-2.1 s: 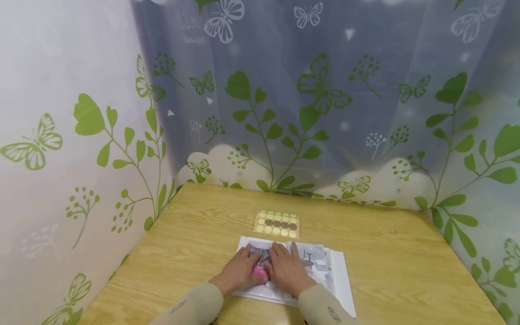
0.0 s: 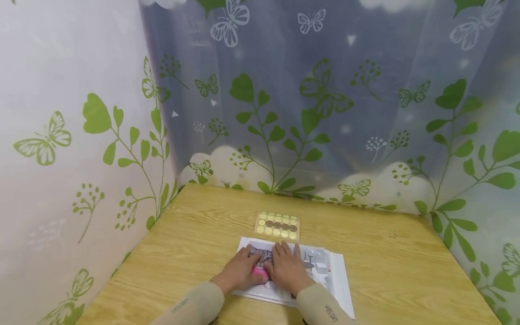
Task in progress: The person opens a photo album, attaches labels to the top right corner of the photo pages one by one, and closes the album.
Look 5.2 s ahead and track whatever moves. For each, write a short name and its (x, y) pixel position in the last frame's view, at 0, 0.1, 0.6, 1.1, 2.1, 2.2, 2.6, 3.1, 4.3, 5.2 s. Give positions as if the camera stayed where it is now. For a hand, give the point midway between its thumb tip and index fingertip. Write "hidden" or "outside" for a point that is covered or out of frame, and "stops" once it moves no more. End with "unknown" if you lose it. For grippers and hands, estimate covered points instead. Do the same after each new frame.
left hand: (263, 261) (263, 261) (263, 261) (262, 260) (249, 233) (250, 229) (256, 220) (259, 226) (261, 221) (262, 223)
right hand: (268, 250) (269, 251) (272, 254) (276, 250) (309, 234) (310, 232) (303, 230) (299, 233) (299, 233) (305, 230)

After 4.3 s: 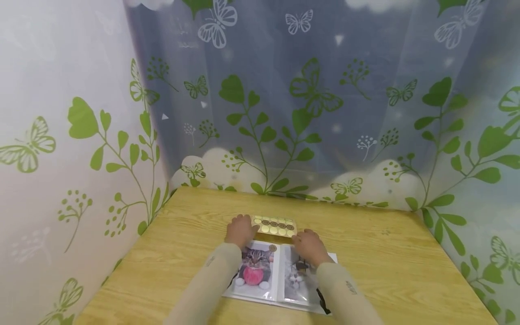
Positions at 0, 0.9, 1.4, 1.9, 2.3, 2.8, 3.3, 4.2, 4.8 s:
yellow sticker sheet: (275, 226) (276, 225) (281, 225) (284, 226) (286, 227) (287, 228) (289, 228) (285, 235) (279, 236)
round brown label: (266, 222) (268, 221) (272, 222) (274, 223) (277, 223) (277, 224) (279, 225) (283, 233) (284, 237)
left hand: (255, 222) (256, 224) (259, 223) (262, 227) (265, 228) (271, 226) (273, 226) (277, 232) (278, 236)
right hand: (293, 233) (299, 230) (303, 231) (307, 231) (310, 232) (310, 235) (312, 238) (295, 233) (281, 237)

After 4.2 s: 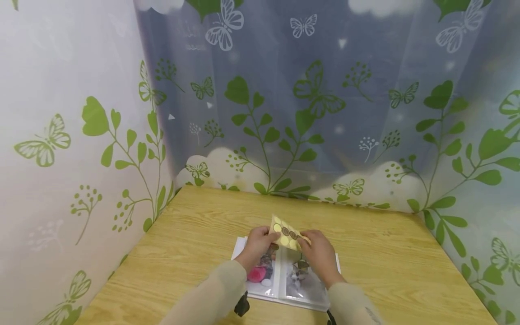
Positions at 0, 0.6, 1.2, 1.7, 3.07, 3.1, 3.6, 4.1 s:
round brown label: (285, 231) (287, 236) hidden hidden (292, 237) (292, 237) (299, 240) (314, 232)
right hand: (298, 232) (284, 236) (287, 236) (290, 235) (292, 233) (293, 233) (300, 229) (311, 227)

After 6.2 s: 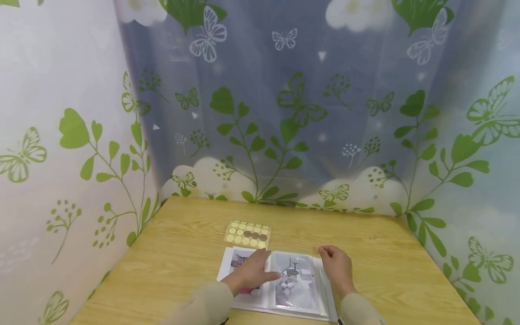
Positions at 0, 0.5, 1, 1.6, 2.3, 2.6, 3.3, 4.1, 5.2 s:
round brown label: (320, 250) (321, 251) (315, 252) (311, 252) (305, 255) (304, 258) (302, 261) hidden hidden
left hand: (273, 257) (290, 286) unknown
right hand: (317, 244) (318, 246) (313, 247) (309, 247) (305, 250) (302, 253) (300, 257) (296, 264) (295, 260)

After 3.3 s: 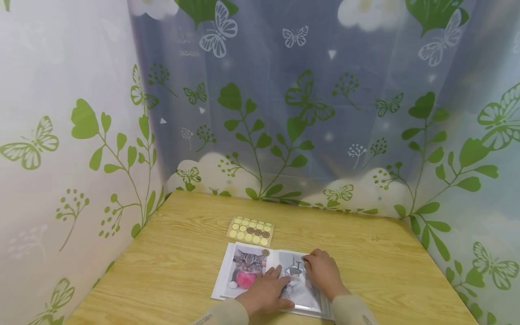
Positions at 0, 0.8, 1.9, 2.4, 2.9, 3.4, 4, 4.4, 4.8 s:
right hand: (302, 256) (298, 262) (297, 258) (296, 257) (294, 257) (292, 260) (295, 266) (299, 266) (300, 264)

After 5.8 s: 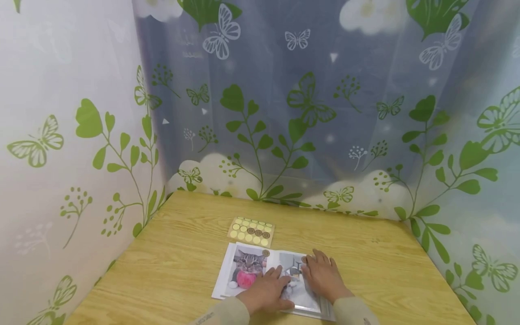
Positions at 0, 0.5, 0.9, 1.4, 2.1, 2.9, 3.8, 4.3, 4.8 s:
round brown label: hidden (304, 259) (304, 259) (304, 259) (304, 259) (296, 251) hidden hidden hidden
photo album page: (297, 282) (297, 282) (297, 282) (297, 282) (296, 279) (290, 271) (264, 265) (254, 264) (248, 269)
left hand: (291, 284) (293, 287) (293, 287) (293, 286) (290, 284) (286, 281) (261, 261) (243, 263) (232, 270)
right hand: (302, 256) (312, 254) (316, 256) (320, 259) (316, 263) (310, 268) stops

